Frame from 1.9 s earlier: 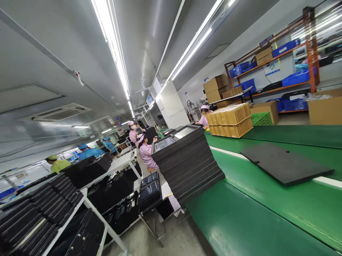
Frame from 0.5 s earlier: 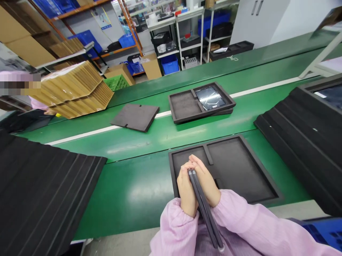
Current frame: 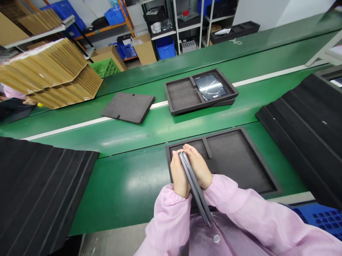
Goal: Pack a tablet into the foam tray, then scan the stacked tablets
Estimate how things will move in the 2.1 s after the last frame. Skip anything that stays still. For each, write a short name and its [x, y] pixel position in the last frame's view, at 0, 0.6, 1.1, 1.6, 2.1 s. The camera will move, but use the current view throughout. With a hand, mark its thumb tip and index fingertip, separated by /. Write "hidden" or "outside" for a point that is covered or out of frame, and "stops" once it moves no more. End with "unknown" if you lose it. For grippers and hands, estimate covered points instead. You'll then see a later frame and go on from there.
tablet in plastic film: [198, 186] [204, 205] outside outside outside
tablet in plastic film: [194, 188] [197, 207] outside outside outside
left hand: [175, 149]/[187, 152] [183, 180]/[183, 153] unknown
right hand: [185, 148]/[183, 145] [201, 175]/[190, 151] unknown

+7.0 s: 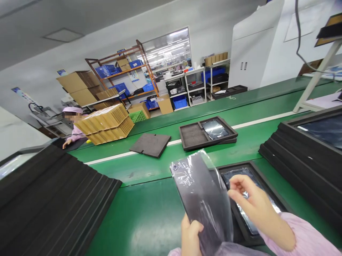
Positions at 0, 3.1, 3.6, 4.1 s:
tablet in plastic film: [251, 199] hidden hidden outside
tablet in plastic film: [204, 203] hidden hidden outside
black foam tray: [235, 203] hidden hidden outside
stack of foam trays with tablets: [310, 160] hidden hidden outside

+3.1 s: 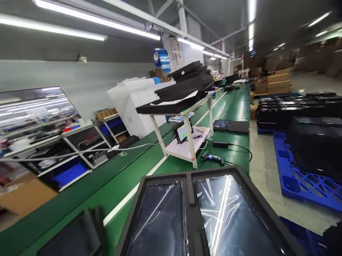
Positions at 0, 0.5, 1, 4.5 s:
tablet in plastic film: hidden hidden [217, 215] [175, 184]
tablet in plastic film: hidden hidden outside [126, 250]
black foam tray: hidden hidden outside [155, 217]

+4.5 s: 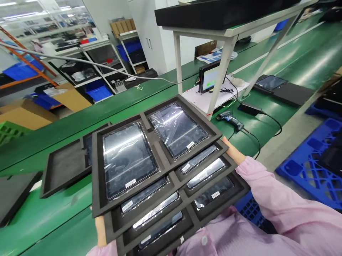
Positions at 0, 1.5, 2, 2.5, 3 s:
tablet in plastic film: [177, 128] hidden hidden [163, 128] [166, 123]
tablet in plastic film: [127, 158] hidden hidden [116, 152] [120, 151]
black foam tray: [153, 146] hidden hidden [142, 141] [147, 139]
stack of foam trays with tablets: [182, 199] hidden hidden [178, 166] [180, 185]
handheld barcode scanner: [230, 120] [228, 116] [225, 120] [246, 114] [215, 138]
right hand: [220, 135]/[205, 142] [237, 119]/[235, 115] [228, 115]/[229, 115] [245, 115]/[238, 114] [199, 134]/[196, 129]

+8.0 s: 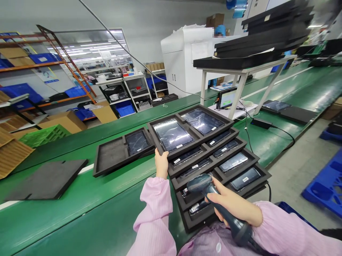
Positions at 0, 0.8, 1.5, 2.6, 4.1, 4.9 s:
stack of foam trays with tablets: [216, 174] [217, 171] [207, 173] [206, 172] [214, 172] [212, 172]
handheld barcode scanner: [218, 203] [218, 203] [269, 172] [289, 187] [233, 228] [241, 216]
right hand: [207, 196]/[206, 177] [209, 197]/[205, 180] [258, 166]/[251, 152] [277, 182]/[268, 166] [220, 219]/[218, 197] [232, 203]/[228, 189]

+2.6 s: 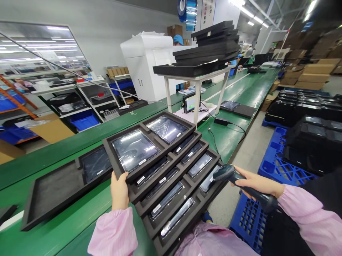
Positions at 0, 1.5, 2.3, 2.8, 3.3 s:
stack of foam trays with tablets: [176, 186] [183, 185] [182, 184] [177, 187] [183, 177]
handheld barcode scanner: [243, 183] [202, 247] [207, 232] [232, 152] [202, 142]
left hand: [127, 171]/[123, 166] [130, 174]/[125, 167] [130, 173]/[126, 167] [125, 172]/[120, 167] [118, 179]/[115, 176]
right hand: [233, 182]/[227, 166] [188, 244]/[189, 212] [195, 223]/[196, 202] [225, 151]/[226, 146] [201, 141]/[203, 137]

